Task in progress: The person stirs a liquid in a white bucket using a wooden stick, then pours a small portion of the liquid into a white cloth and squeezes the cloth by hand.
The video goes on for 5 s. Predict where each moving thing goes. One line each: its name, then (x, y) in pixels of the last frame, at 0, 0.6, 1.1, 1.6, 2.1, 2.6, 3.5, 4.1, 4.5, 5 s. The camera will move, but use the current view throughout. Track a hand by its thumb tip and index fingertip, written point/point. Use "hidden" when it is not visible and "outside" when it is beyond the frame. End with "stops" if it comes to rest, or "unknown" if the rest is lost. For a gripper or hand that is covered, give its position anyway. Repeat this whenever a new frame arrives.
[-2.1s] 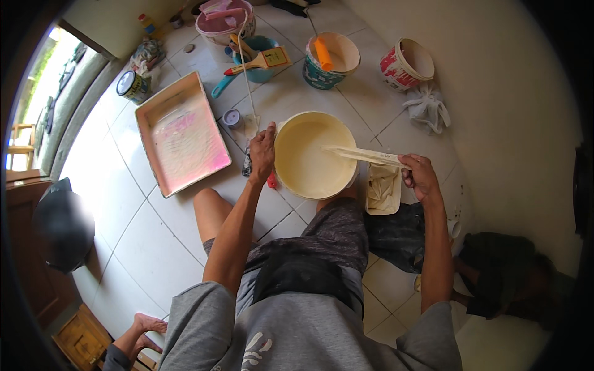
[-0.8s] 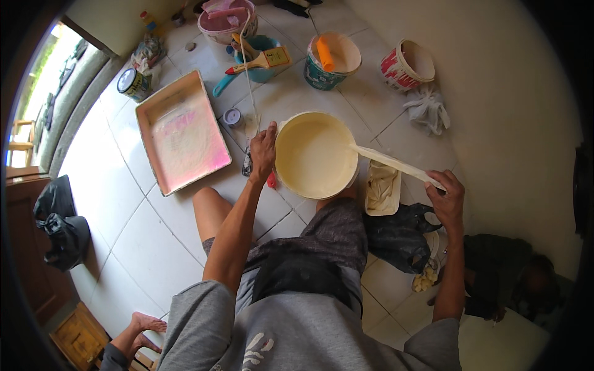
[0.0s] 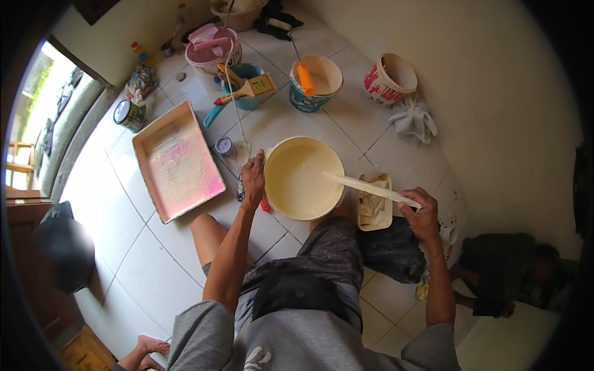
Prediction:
paint-coated wooden stirring stick: (373, 189) (372, 192) (372, 193) (363, 194) (390, 145) (403, 86) (391, 79) stops
pink-stained paint tray: (178, 161) (178, 161) (178, 161) (178, 161) (178, 161) (178, 162) (186, 156) (191, 154) (200, 160) (195, 160)
left hand: (261, 153)/(267, 168) (261, 155)/(267, 164) (265, 157)/(266, 157) (144, 182)/(139, 190) (169, 219)/(166, 222) (168, 223)/(170, 222) (190, 209)/(193, 209) (201, 208)/(205, 209) (211, 207)/(224, 209) (254, 162)/(263, 171)
right hand: (399, 205)/(401, 195) (397, 207)/(398, 198) (399, 206)/(400, 198) (403, 208)/(401, 203) (424, 175)/(419, 170) (426, 92)/(423, 95) (237, 165)/(245, 147) (230, 186)/(237, 175) (249, 247)/(252, 238) (357, 197)/(345, 200)

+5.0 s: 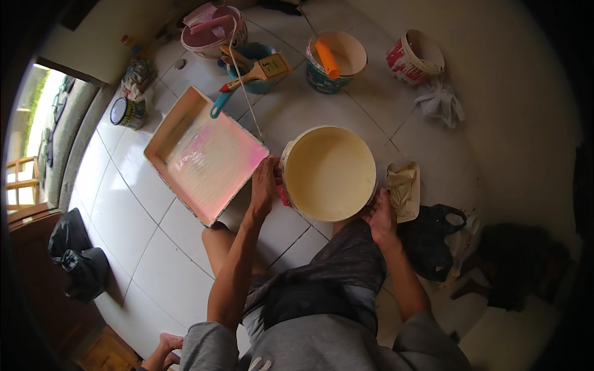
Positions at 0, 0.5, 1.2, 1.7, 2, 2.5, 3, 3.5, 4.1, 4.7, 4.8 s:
white bucket of cream paint: (329, 173) (330, 175) (280, 187) (185, 154) (175, 141) (177, 130) (175, 125) (177, 122) (177, 121) (183, 119) (183, 119)
left hand: (271, 157)/(281, 165) (289, 162)/(288, 151) (215, 194)/(233, 199) (155, 185)/(170, 176) (153, 177)/(166, 167) (159, 168)/(172, 155) (159, 162)/(169, 156) (159, 159)/(170, 156) (164, 160)/(175, 153) (171, 159)/(180, 152) (172, 160)/(180, 152)
right hand: (385, 189)/(370, 191) (380, 178)/(368, 173) (365, 136)/(348, 141) (240, 75)/(244, 88) (215, 66)/(222, 76) (200, 63)/(211, 72) (197, 59)/(210, 64) (199, 55)/(212, 60) stops

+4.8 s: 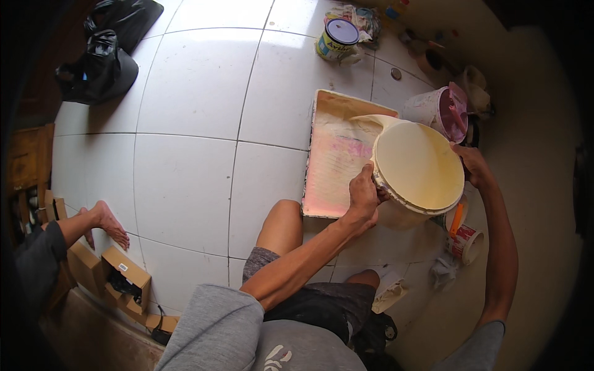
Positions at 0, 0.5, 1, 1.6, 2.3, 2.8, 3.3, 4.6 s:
white bucket of cream paint: (418, 172) (417, 172) (417, 173) (426, 178) (443, 258) (418, 268) (406, 258) (411, 260)
left hand: (369, 163)/(380, 169) (369, 165)/(380, 170) (370, 165)/(380, 170) (380, 166)/(393, 172) (420, 230)/(419, 233) (405, 243)/(401, 245) (389, 233)/(383, 229) (282, 207)/(279, 209)
right hand: (451, 144)/(445, 152) (451, 144)/(446, 152) (451, 144)/(447, 153) (465, 157)/(454, 162) (481, 255)/(462, 249) (445, 272)/(430, 274) (428, 267)/(417, 272) (400, 287)/(400, 286)

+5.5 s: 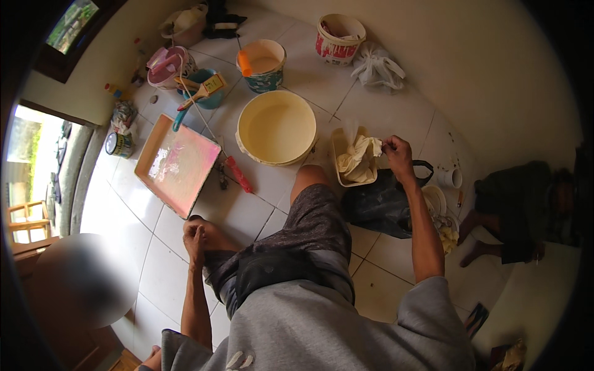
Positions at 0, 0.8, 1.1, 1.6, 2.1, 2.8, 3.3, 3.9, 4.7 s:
cream paint-soaked cloth bag: (359, 156) (409, 151) (403, 155) (358, 160) (330, 170) (330, 160) (343, 151) (337, 139) (318, 129)
left hand: (201, 225)/(202, 228) (381, 175)/(376, 127) (381, 201)/(393, 159) (361, 200)/(377, 188) (341, 188)/(366, 194) (342, 165)/(373, 176) (348, 148)/(375, 160) (336, 130)/(367, 135) (332, 117)/(361, 124)
right hand: (383, 144)/(383, 145) (449, 122)/(446, 125) (436, 110)/(434, 112) (351, 76)/(348, 78) (302, 97)/(303, 98) (305, 112)/(308, 115) (317, 114)/(320, 115) (317, 115)/(323, 116) (344, 90)/(346, 103)

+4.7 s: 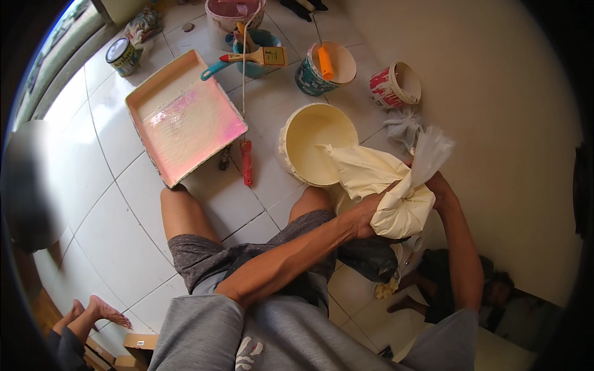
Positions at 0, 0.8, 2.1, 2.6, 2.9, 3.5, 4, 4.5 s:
cream paint-soaked cloth bag: (382, 184) (385, 182) (371, 175) (376, 160) (373, 155) (385, 141) stops
left hand: (400, 183)/(410, 197) (404, 174)/(412, 188) (363, 156)/(367, 163) (374, 145)/(363, 141) (374, 135)/(353, 131) (392, 122)/(368, 119) (401, 127)/(377, 114) (397, 121)/(371, 113)
right hand: (411, 161)/(400, 167) (400, 152)/(393, 161) (386, 153)/(374, 155) (389, 145)/(377, 137) (384, 169)/(378, 145) (408, 125)/(409, 136) (409, 125)/(403, 132) (413, 142)/(415, 130)

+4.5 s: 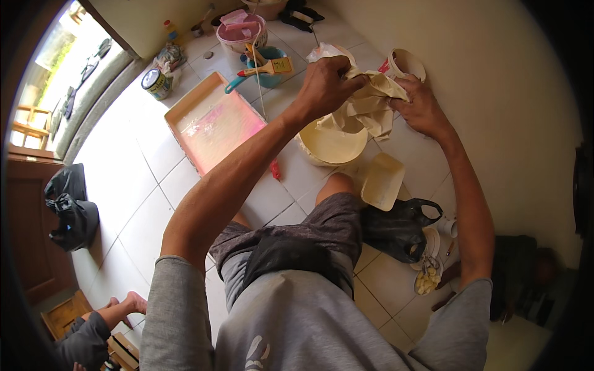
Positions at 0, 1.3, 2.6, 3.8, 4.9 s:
cream paint-soaked cloth bag: (364, 101) (364, 93) (373, 92) (360, 82) (370, 70)
left hand: (364, 80)/(343, 80) (353, 53)/(353, 60) (390, 102)/(371, 65) (380, 60)/(367, 54) (386, 45)/(375, 46)
right hand: (390, 96)/(390, 86) (402, 106)/(408, 117) (388, 59)/(379, 58) (346, 79)/(348, 70) (338, 100)/(339, 95)

